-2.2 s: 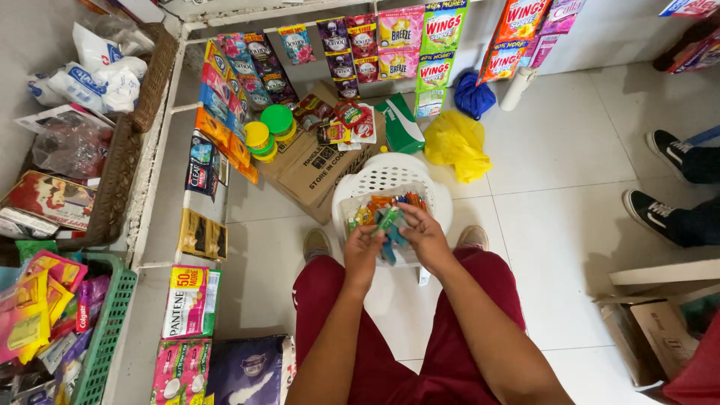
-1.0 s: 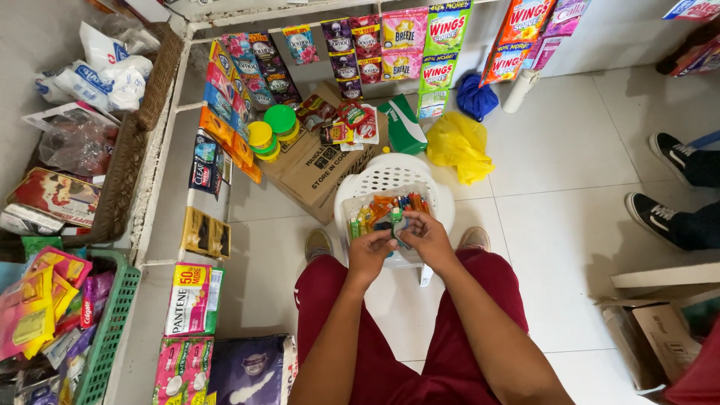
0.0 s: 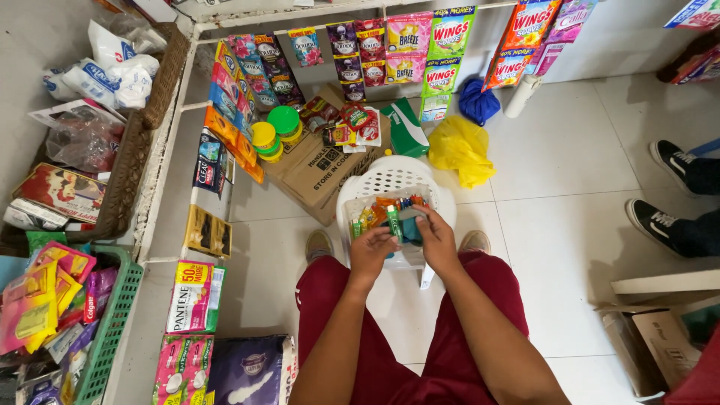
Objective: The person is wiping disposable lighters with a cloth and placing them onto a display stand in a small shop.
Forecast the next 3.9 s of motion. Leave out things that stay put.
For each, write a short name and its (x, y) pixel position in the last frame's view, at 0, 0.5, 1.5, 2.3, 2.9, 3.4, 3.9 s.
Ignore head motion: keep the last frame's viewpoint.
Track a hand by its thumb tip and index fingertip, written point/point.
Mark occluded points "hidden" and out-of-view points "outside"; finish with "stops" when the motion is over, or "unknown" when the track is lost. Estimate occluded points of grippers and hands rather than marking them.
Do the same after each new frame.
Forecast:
left hand: (398, 240)/(390, 229) (398, 241)/(393, 232) (397, 244)/(391, 231) (401, 246)/(398, 233) (370, 225)/(382, 248) (381, 228)/(384, 256) (385, 228)/(388, 254)
right hand: (419, 219)/(412, 206) (427, 214)/(417, 226) (403, 229)/(410, 211) (407, 229)/(410, 210) (412, 224)/(419, 200) stops

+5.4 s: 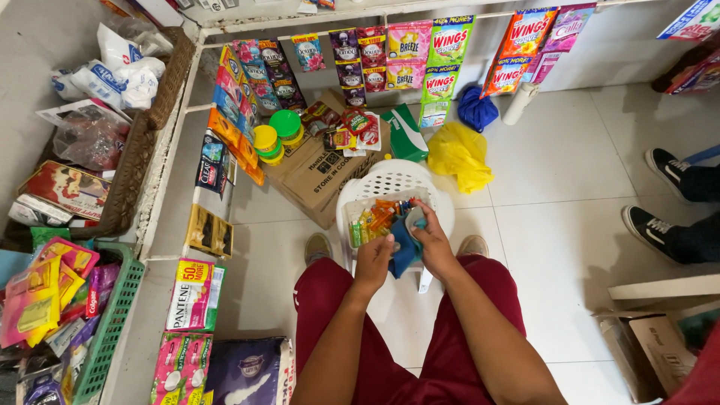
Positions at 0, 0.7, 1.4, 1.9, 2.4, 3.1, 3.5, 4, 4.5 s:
right hand: (414, 226)/(419, 199) (414, 223)/(408, 208) (412, 228)/(413, 204) (408, 229)/(411, 202) (407, 228)/(406, 207) (402, 232)/(392, 217) (400, 232)/(389, 220) (401, 243)/(389, 223) (411, 233)/(402, 212)

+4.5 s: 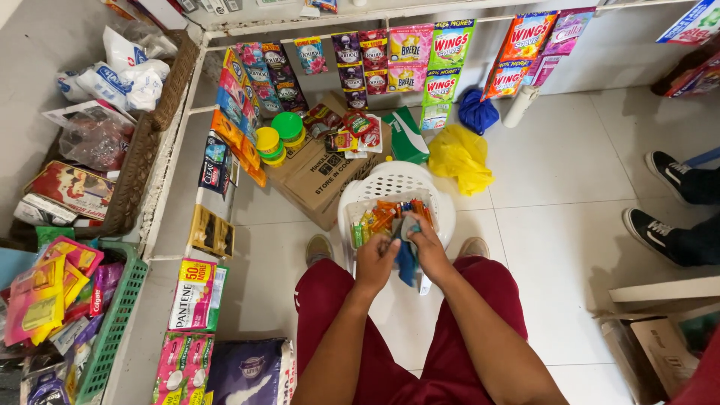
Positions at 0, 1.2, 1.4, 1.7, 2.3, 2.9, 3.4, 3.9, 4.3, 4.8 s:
blue and grey cloth: (406, 250) (396, 249) (399, 250) (401, 254) (400, 257) (400, 252) (402, 254) (401, 258) stops
left hand: (397, 242)/(392, 248) (398, 259)/(388, 221) (404, 265)/(396, 227) (405, 265)/(396, 224) (404, 262)/(390, 227) (402, 258)/(389, 215) (402, 267)/(395, 220) (401, 265)/(394, 219) (397, 266)/(386, 215) (402, 278)/(396, 225)
right hand: (412, 234)/(404, 213) (392, 250)/(393, 233) (395, 248)/(399, 239) (399, 244)/(398, 236) (397, 244)/(398, 241) (401, 236)/(401, 234) (395, 245)/(398, 243) (394, 255)/(397, 249) (392, 258)/(396, 253) (402, 244)/(404, 245)

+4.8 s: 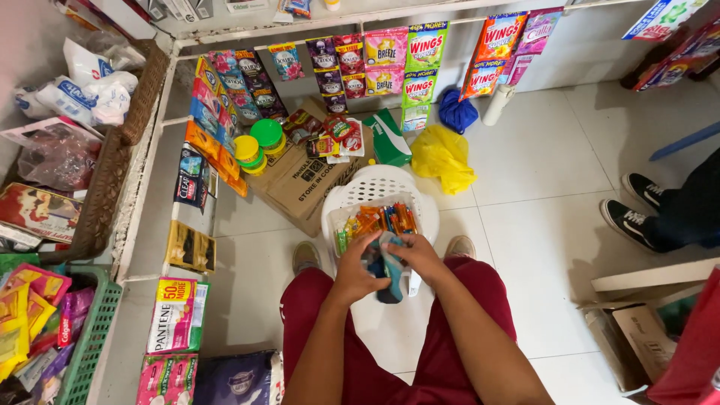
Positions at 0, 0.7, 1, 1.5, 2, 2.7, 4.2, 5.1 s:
green disposable lighter: (374, 239) (373, 240) (373, 240) (373, 239) (379, 247) hidden outside outside
blue and grey cloth: (387, 267) (379, 262) (380, 267) (382, 263) (391, 272) (391, 268) (376, 210) (376, 210)
left hand: (388, 282)/(380, 229) (382, 270)/(367, 224) (378, 273)/(368, 226) (386, 269)/(372, 225) (391, 271)/(375, 228) (396, 279)/(386, 236) outside outside
right hand: (387, 247)/(390, 247) (376, 263)/(383, 257) (372, 264)/(378, 255) (379, 263)/(380, 250) (387, 262)/(381, 250) (386, 242)/(384, 245) outside outside

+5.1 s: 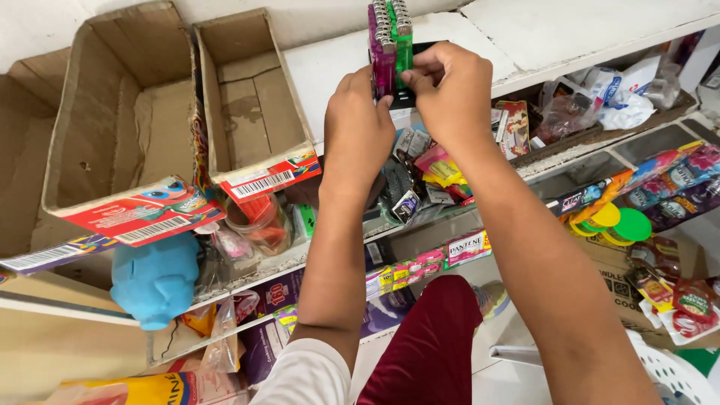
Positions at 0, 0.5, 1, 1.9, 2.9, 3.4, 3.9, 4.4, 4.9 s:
blue and grey cloth: (679, 399) (679, 399) (679, 399) outside outside outside outside outside outside
green disposable lighter: (663, 393) (663, 393) (663, 393) (663, 393) hidden hidden outside hidden hidden
left hand: (381, 106)/(381, 73) (380, 107)/(384, 73) (595, 269)/(610, 252) outside outside outside outside outside outside
right hand: (411, 77)/(412, 70) (461, 109)/(457, 81) outside/(693, 400) outside outside outside outside outside outside

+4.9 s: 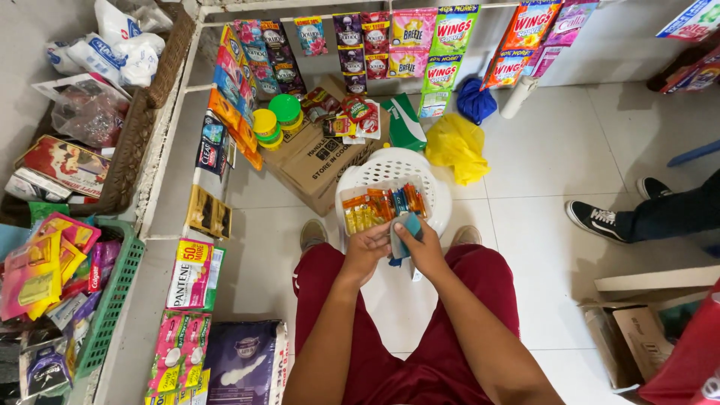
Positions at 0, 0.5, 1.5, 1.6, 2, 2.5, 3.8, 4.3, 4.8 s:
left hand: (395, 251)/(390, 222) (398, 254)/(392, 224) (400, 256)/(394, 228) (405, 262)/(399, 232) (398, 251)/(390, 223) (395, 248)/(391, 227) (408, 259)/(400, 237) stops
right hand: (395, 226)/(398, 227) (402, 219)/(408, 235) (397, 228)/(409, 239) (408, 220)/(416, 234) (393, 234)/(402, 237) (392, 238)/(404, 243) (410, 218)/(415, 238) stops

